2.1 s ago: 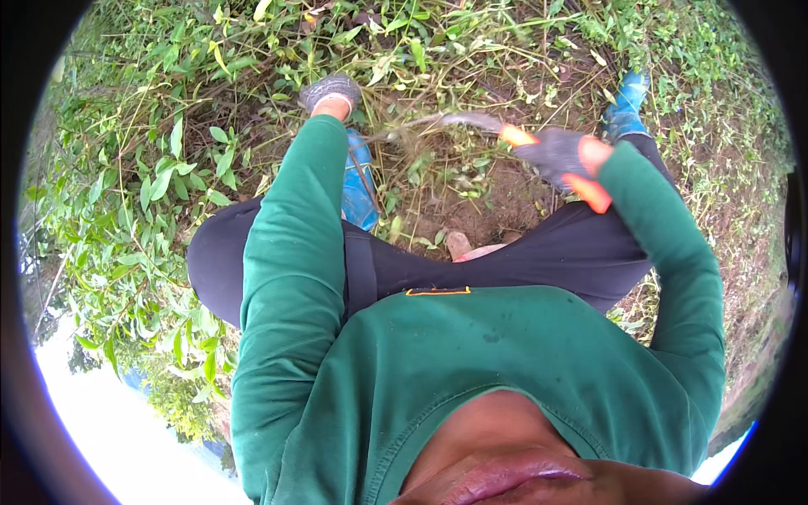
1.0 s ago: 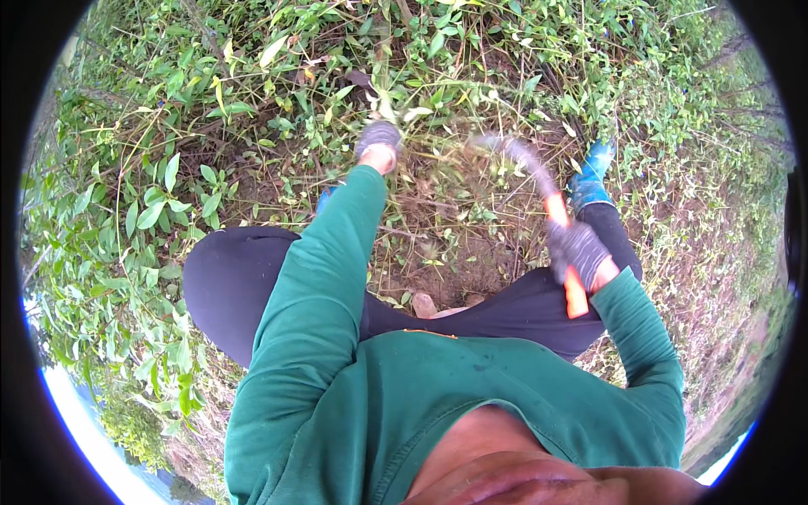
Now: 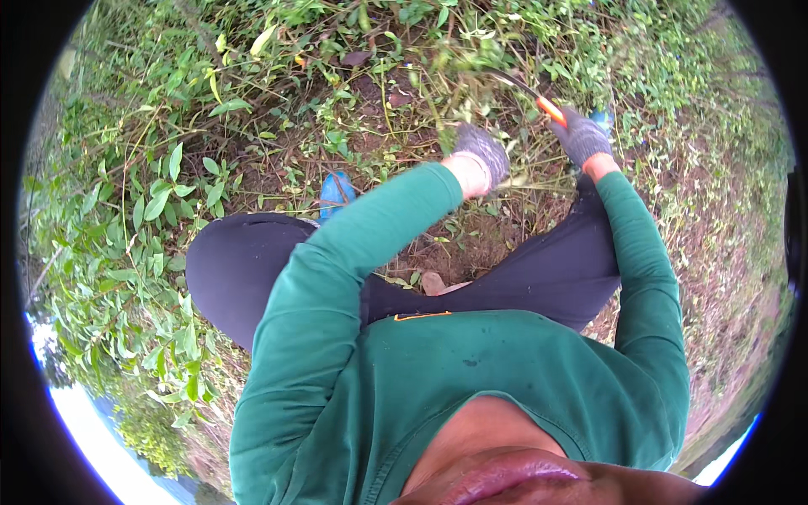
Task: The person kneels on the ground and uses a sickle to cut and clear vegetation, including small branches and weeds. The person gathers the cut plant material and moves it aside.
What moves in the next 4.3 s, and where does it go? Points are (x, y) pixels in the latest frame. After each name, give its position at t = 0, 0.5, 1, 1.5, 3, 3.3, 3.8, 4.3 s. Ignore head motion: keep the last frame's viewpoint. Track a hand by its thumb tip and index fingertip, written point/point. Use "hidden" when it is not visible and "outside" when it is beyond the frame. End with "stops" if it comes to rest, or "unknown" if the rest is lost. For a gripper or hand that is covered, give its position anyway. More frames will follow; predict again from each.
sickle with orange handle: (540, 102) (611, 110) (438, 127) (542, 105) (445, 127) (461, 126) (515, 138) (583, 134)
bunch of cut weeds: (486, 107) (544, 85) hidden hidden hidden hidden hidden hidden
left hand: (484, 174)/(489, 168) (336, 101)/(339, 80) (298, 67)/(296, 29) (264, 89)/(260, 57) (289, 96)/(294, 57) (318, 80)/(324, 46) (336, 98)/(343, 67) (346, 107)/(359, 72)
right hand: (552, 125)/(562, 119) (603, 123)/(610, 124) (461, 144)/(468, 129) (541, 115)/(546, 108) (461, 136)/(460, 122) (478, 145)/(492, 139) (527, 152)/(537, 146) (572, 135)/(586, 136)

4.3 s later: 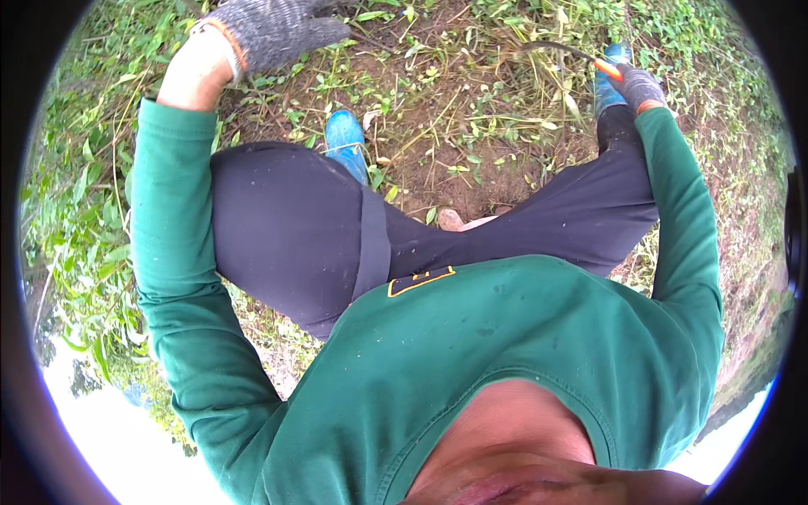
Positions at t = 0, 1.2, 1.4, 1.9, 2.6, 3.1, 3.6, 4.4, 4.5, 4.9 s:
sickle with orange handle: (598, 64) (606, 43) (556, 37) (452, 2) (472, 91) (442, 93) (463, 30) (506, 77) (496, 85) (458, 55)
left hand: (340, 26)/outside (358, 14)/outside (362, 31)/outside (383, 80)/(390, 49) (437, 47)/(452, 20) (437, 43)/(448, 15) (434, 41)/(443, 14) (418, 7)/outside (409, 6)/outside (430, 8)/outside
right hand: (588, 64)/(602, 67) (607, 61)/(611, 57) (568, 65)/(574, 60) (461, 37)/(467, 24) (472, 121)/(473, 116) (455, 124)/(455, 116) (458, 55)/(465, 53) (494, 88)/(498, 94) (487, 107)/(493, 113) (469, 94)/(478, 84)

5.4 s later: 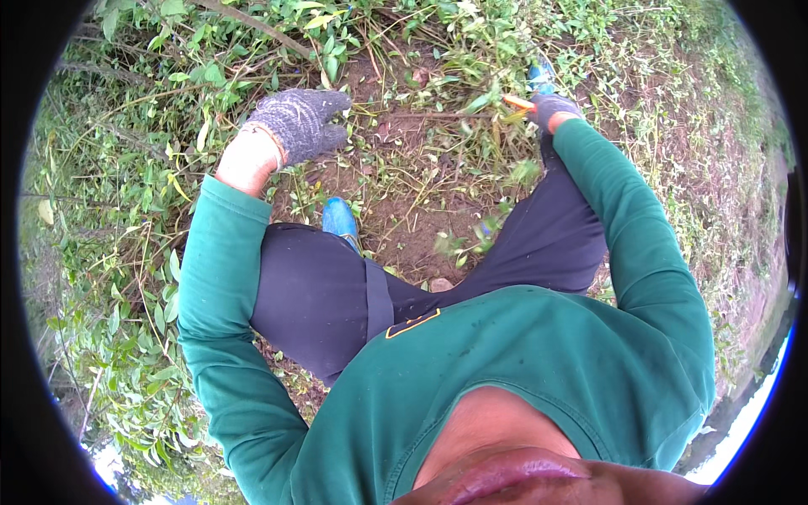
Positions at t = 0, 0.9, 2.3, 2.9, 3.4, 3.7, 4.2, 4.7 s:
sickle with orange handle: (506, 98) (456, 93) (622, 215) (536, 127) (589, 131) outside (343, 0) (301, 27)
left hand: (342, 133)/(344, 104) (395, 147)/(392, 115) (375, 139)/(373, 120) (386, 121)/(382, 95) (373, 115)/(372, 88) (406, 126)/(395, 106) (352, 135)/(346, 112) (341, 101)/(330, 97)
right hand: (529, 114)/(537, 109) (491, 114)/(493, 103) (627, 236)/(630, 237) (543, 146)/(549, 145) (582, 154)/(589, 156) outside (347, 31)/(362, 34) (306, 61)/(309, 69)

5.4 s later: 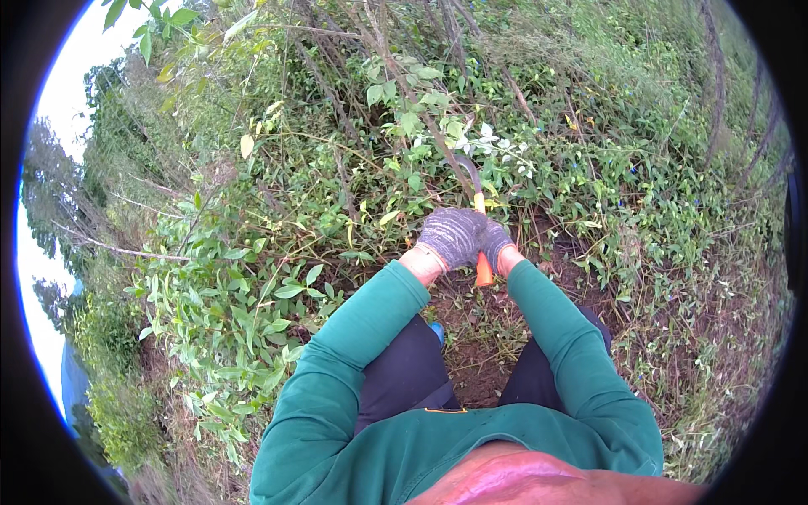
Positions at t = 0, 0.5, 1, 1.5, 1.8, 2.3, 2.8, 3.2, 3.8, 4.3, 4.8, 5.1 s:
sickle with orange handle: (478, 196) (479, 212) (476, 224) (474, 226) (470, 227) (486, 229) (489, 247) (490, 270) (520, 271) (492, 260) (491, 251) (499, 274)
long leafy woody branch: (391, 66) (391, 66) (388, 90) (389, 92) (378, 102) (363, 125) (335, 135) (337, 135) (335, 135) (344, 142) (333, 142) (324, 159)
thin side branch with yellow-green leaves: (271, 28) (271, 28) (256, 46) (255, 45) (242, 14) hidden hidden hidden hidden hidden hidden hidden
left hand: (490, 238)/(475, 232) (430, 185)/(425, 182) (411, 120)/(393, 119) (409, 109)/(390, 117) (395, 112)/(383, 121) (375, 135)/(374, 132) (355, 144)/(347, 145) (354, 143)/(348, 146) (351, 145)/(348, 144) (344, 144)/(352, 144) (338, 148)/(345, 149) (333, 173)/(331, 160)
right hand: (467, 226)/(466, 225) (464, 238)/(470, 246) (462, 251)/(467, 260) (460, 254)/(463, 265) (458, 257)/(464, 267) (468, 253)/(472, 261) (477, 270)/(483, 275) (474, 289)/(478, 297) (501, 279)/(496, 292) (487, 263)/(479, 274) (484, 256)/(480, 266) (488, 283)/(486, 295)

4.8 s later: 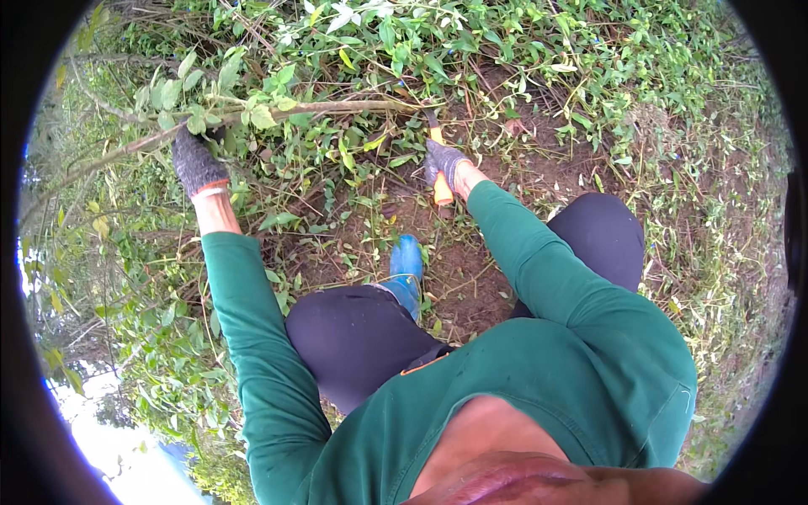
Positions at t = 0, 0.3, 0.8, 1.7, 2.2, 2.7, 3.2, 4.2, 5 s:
sickle with orange handle: (436, 130) (456, 159) (433, 139) (506, 137) (578, 62) (554, 97) (456, 140) (344, 1) outside
long leafy woody branch: (167, 136) (171, 157) (176, 173) (197, 59) outside hidden (194, 456) (236, 371) (257, 408)
thin side branch with yellow-green leaves: hidden hidden hidden hidden hidden hidden hidden (100, 281) (81, 289)
left hand: (188, 124)/(198, 116) (201, 151)/(192, 139) (190, 173)/(200, 170) (241, 76)/(236, 58) outside unknown
right hand: (429, 139)/(428, 154) (446, 173)/(449, 190) (428, 162)/(441, 170) (495, 193)/(516, 172) (573, 119)/(589, 104) (550, 170)/(565, 133) (484, 185)/(497, 161) (456, 97)/(472, 25) (437, 130)/(461, 13)

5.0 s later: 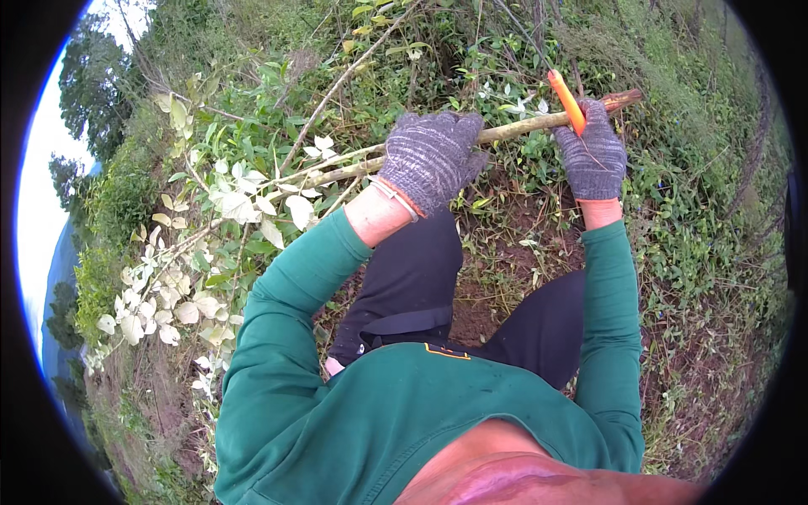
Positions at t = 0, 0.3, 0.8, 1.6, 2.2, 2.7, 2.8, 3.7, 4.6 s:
sickle with orange handle: (554, 76) (681, 115) (605, 164) (495, 227) (670, 127) (690, 47) (677, 48) (362, 137) (213, 238)
long leafy woody branch: (360, 168) (326, 143) (308, 147) (152, 185) (157, 152) (355, 178) (348, 183) (218, 335) (304, 335)
thin side branch with yellow-green leaves: (385, 35) (391, 19) (406, 26) (437, 102) (484, 103) stops
left hand: (480, 158)/(473, 128) (453, 98)/(440, 91) (481, 95)/(470, 72) (97, 41)/(100, 34) (185, 8)/outside (482, 156)/(473, 134) (483, 170)/(478, 146) (289, 311)/(279, 301) (498, 307)/(498, 279)
right hand: (557, 126)/(577, 102) (614, 116)/(624, 108) (422, 144)/(427, 129) (506, 261)/(517, 251) (618, 157)/(617, 153) (664, 85)/(680, 86) (643, 81)/(652, 84) (376, 181)/(390, 170) (251, 243)/(255, 224)

